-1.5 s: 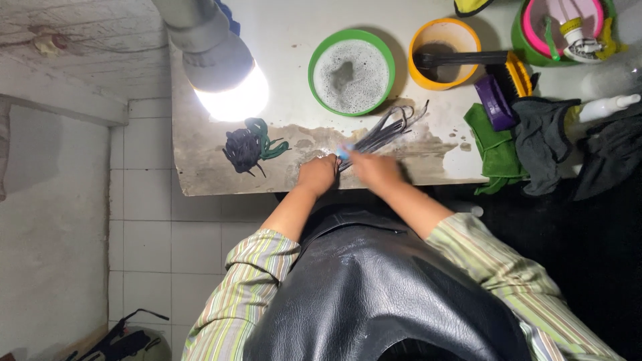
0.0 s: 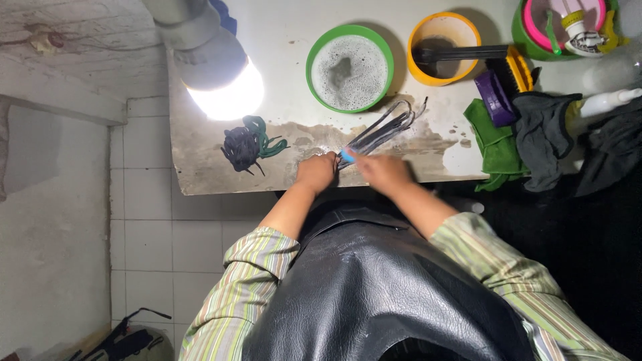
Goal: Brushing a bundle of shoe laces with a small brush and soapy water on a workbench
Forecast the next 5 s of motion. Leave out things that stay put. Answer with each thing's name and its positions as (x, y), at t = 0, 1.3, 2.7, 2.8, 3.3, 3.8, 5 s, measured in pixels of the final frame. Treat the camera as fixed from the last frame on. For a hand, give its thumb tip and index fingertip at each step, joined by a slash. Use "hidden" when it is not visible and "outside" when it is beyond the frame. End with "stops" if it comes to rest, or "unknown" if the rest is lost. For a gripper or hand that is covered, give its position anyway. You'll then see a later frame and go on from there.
bundle of soapy grey shoe laces: (377, 133) (377, 134) (379, 132) (366, 142) (373, 141) (373, 139) (376, 136)
small blue toothbrush-style brush: (348, 155) (343, 157) (341, 147) (363, 130) (383, 128) (399, 120) (347, 163)
right hand: (361, 167)/(352, 157) (358, 168)/(346, 157) (353, 154)/(339, 141) (374, 140)/(365, 126) (393, 145)/(383, 133) (409, 137)/(399, 114) (361, 171)/(346, 159)

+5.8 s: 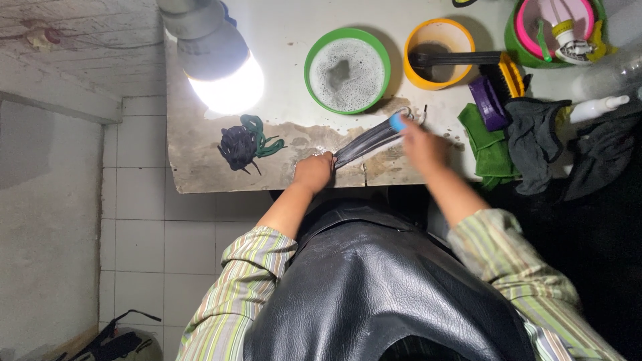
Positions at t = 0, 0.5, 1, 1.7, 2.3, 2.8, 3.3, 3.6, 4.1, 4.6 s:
small blue toothbrush-style brush: (397, 122) (371, 131) (343, 150) (396, 112) (372, 123) (348, 140) (338, 152) (397, 109) (388, 115) (372, 130)
right hand: (406, 140)/(398, 116) (384, 144)/(372, 125) (356, 158)/(350, 149) (406, 124)/(397, 110) (382, 141)/(374, 130) (360, 152)/(351, 139) (345, 158)/(341, 151) (405, 120)/(398, 108) (397, 135)/(394, 125) (385, 149)/(375, 121)

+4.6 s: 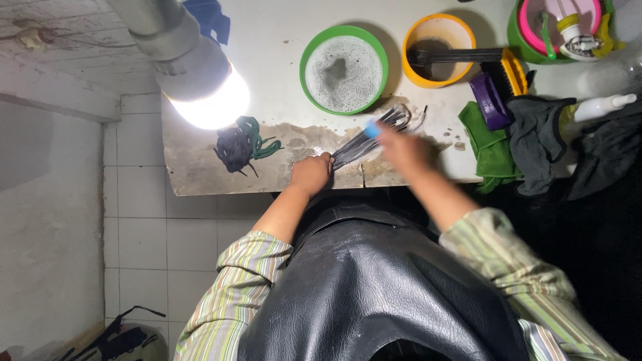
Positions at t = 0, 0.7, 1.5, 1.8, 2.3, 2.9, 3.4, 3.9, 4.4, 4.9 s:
bundle of soapy grey shoe laces: (363, 143) (374, 134) (360, 144) (373, 147) (348, 129) (358, 128) (353, 131) (358, 139) (358, 140) (363, 141)
small blue toothbrush-style brush: (372, 130) (366, 147) (380, 133) (365, 140) (367, 136) (379, 118) (407, 124) (350, 152) (340, 154) (357, 148)
left hand: (330, 162)/(325, 165) (331, 162)/(325, 165) (334, 161)/(330, 164) (351, 164)/(357, 145) (352, 154)/(351, 143) (355, 169)/(353, 141) (341, 157)/(335, 156) (336, 171)/(333, 178) (332, 166)/(328, 170) (330, 168)/(327, 171)
right hand: (385, 149)/(374, 121) (379, 159)/(377, 156) (379, 150)/(380, 112) (363, 160)/(363, 141) (346, 161)/(349, 141) (359, 139)/(367, 134) (398, 129)/(417, 117) (364, 160)/(355, 158) (355, 163)/(335, 150) (373, 149)/(361, 139)

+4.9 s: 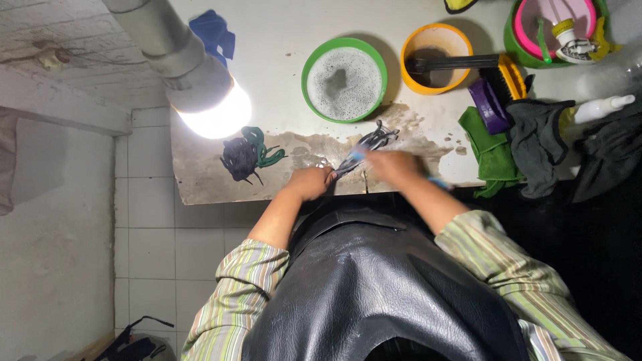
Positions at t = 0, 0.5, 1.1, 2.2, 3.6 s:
small blue toothbrush-style brush: (359, 154) (381, 140) (385, 130) (354, 150) (377, 143)
right hand: (375, 154)/(363, 145) (393, 150)/(383, 137) (394, 143)/(384, 123) (363, 159)/(356, 153) (392, 151)/(376, 139)

